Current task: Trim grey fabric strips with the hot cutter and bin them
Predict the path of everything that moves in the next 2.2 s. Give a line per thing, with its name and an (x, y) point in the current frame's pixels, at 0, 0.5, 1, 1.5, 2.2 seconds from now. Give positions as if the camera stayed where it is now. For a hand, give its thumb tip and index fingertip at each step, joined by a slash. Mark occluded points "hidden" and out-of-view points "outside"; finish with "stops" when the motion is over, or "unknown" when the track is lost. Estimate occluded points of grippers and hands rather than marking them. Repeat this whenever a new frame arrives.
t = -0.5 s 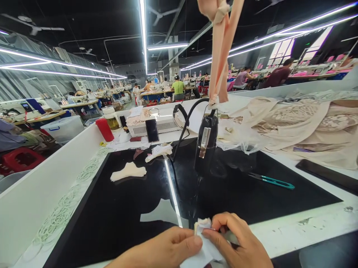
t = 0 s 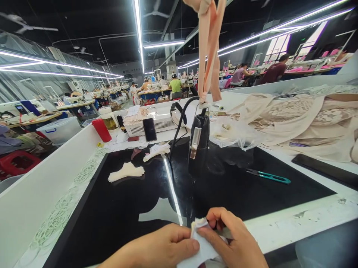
stack of white pattern pieces: (197, 244) (196, 242) (198, 232) (197, 231) (191, 214)
white paper pattern piece: (199, 249) (196, 244) (200, 230) (200, 228) (217, 201)
left hand: (200, 245)/outside (200, 237)/outside (193, 227)/(192, 252) (195, 224)/(192, 250) (188, 210)/(187, 225)
right hand: (204, 225)/(208, 227) (205, 224)/(203, 224) (234, 218)/(223, 220) (229, 224)/(226, 230) (235, 203)/(234, 207)

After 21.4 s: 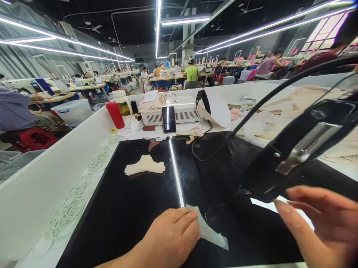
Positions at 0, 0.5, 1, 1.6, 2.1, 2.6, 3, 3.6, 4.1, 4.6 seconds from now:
black hot cutter: (296, 147) (281, 146) (246, 159) (244, 159) (241, 160) (240, 158) (233, 159) (336, 200) (335, 189) (320, 190)
left hand: (198, 232)/(197, 226) (201, 233)/(199, 228) (200, 230)/(199, 226) (200, 228)/(198, 228) (199, 227)/(197, 227) (200, 228)/(197, 226) (201, 228)/(198, 227) (198, 233)/(200, 226) (209, 245)/(209, 237) (222, 262)/(221, 239)
right hand: (265, 200)/(287, 186) (236, 164)/(251, 139) (210, 171)/(223, 155) (211, 167)/(223, 155) (209, 170)/(220, 154) (207, 168)/(217, 154) (203, 167)/(214, 154) (289, 207)/(282, 176) (275, 200)/(278, 172) (270, 204)/(269, 175)

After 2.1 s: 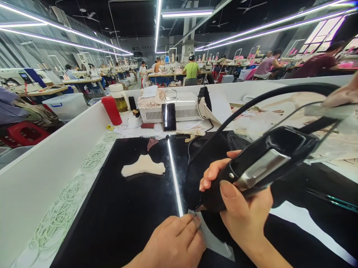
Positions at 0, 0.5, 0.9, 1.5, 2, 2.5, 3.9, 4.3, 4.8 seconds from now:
black hot cutter: (259, 167) (257, 166) (248, 165) outside outside (353, 207) (356, 208) (351, 207) outside
clear plastic template: (204, 231) (204, 231) (204, 231) (206, 233) (208, 230) (205, 224) (204, 223) stops
left hand: (202, 235)/(199, 234) (204, 236)/(199, 233) (205, 237)/(201, 234) (201, 242)/(203, 233) (213, 255)/(213, 245) outside/(225, 248) outside/(227, 250) outside/(226, 249) outside/(225, 248)
right hand: (220, 178)/(231, 158) (217, 175)/(227, 159) (212, 174)/(223, 158) (326, 231)/(309, 188) (308, 222)/(304, 185) (300, 226)/(292, 186) (297, 223)/(295, 188) (289, 219)/(290, 187) (296, 231)/(292, 194)

